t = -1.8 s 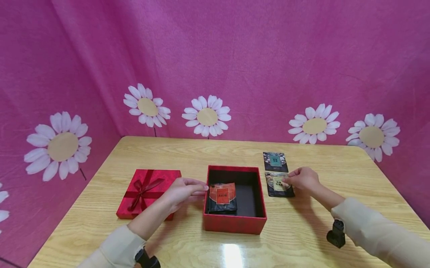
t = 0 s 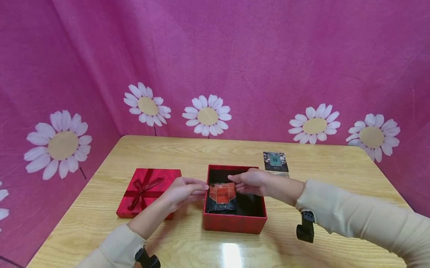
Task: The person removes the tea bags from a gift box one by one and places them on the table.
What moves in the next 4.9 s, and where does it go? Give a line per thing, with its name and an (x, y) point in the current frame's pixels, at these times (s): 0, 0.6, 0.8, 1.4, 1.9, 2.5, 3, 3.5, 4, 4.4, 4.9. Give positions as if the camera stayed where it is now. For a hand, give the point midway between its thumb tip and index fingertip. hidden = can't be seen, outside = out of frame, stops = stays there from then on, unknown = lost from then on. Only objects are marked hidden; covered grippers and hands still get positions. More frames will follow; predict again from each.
orange-red and black tea bag: (222, 197) (222, 197) (221, 196) (215, 192) (214, 195) (218, 191) (223, 185) (231, 182) (243, 179) (252, 182) (269, 185)
right hand: (232, 178) (229, 183) (229, 182) (220, 177) (215, 185) (220, 184) (228, 178) (235, 174) (246, 171) (255, 172) (270, 174)

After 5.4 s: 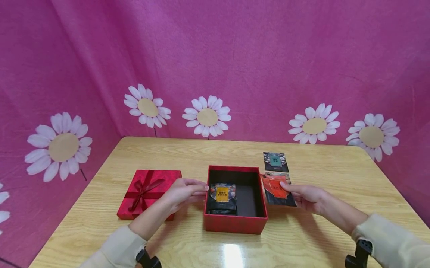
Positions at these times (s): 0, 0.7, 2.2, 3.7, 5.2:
orange-red and black tea bag: (279, 191) (286, 210) (285, 214) stops
black tea bag with yellow label: (222, 197) (222, 197) (222, 197) (222, 197) (214, 190)
right hand: (279, 184) (292, 205) (283, 185) (232, 180) (221, 175)

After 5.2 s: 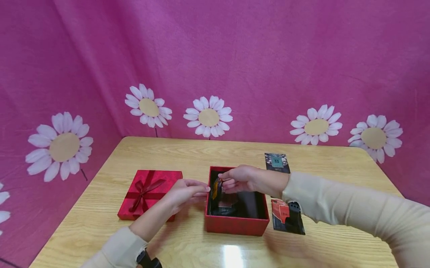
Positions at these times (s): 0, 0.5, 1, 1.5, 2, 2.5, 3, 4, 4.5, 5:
black tea bag with yellow label: (216, 191) (214, 194) (216, 189) (222, 189) (227, 187) (231, 185) (253, 186) (294, 163) (300, 157) (302, 160)
right hand: (222, 176) (217, 181) (221, 180) (228, 181) (235, 178) (239, 177) (258, 179) (295, 161) (301, 155) (308, 156)

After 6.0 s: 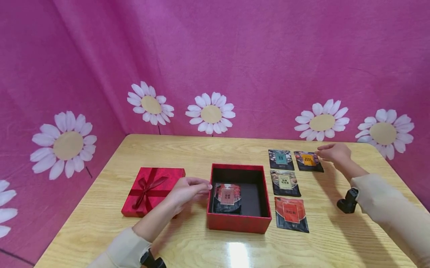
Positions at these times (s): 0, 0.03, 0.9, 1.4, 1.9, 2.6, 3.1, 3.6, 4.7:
dark red tea bag with pink label: (227, 198) (227, 198) (227, 198) (227, 198) (227, 198) (227, 198) (227, 198) (225, 192) (224, 186)
right hand: (316, 150) (314, 150) (287, 149) (267, 157) (247, 167) (234, 186) (233, 186) (232, 180) (230, 180)

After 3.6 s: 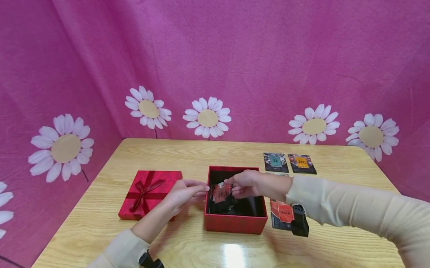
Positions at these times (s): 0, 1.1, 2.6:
dark red tea bag with pink label: (222, 194) (221, 187) (256, 179)
right hand: (229, 182) (227, 181) (261, 170)

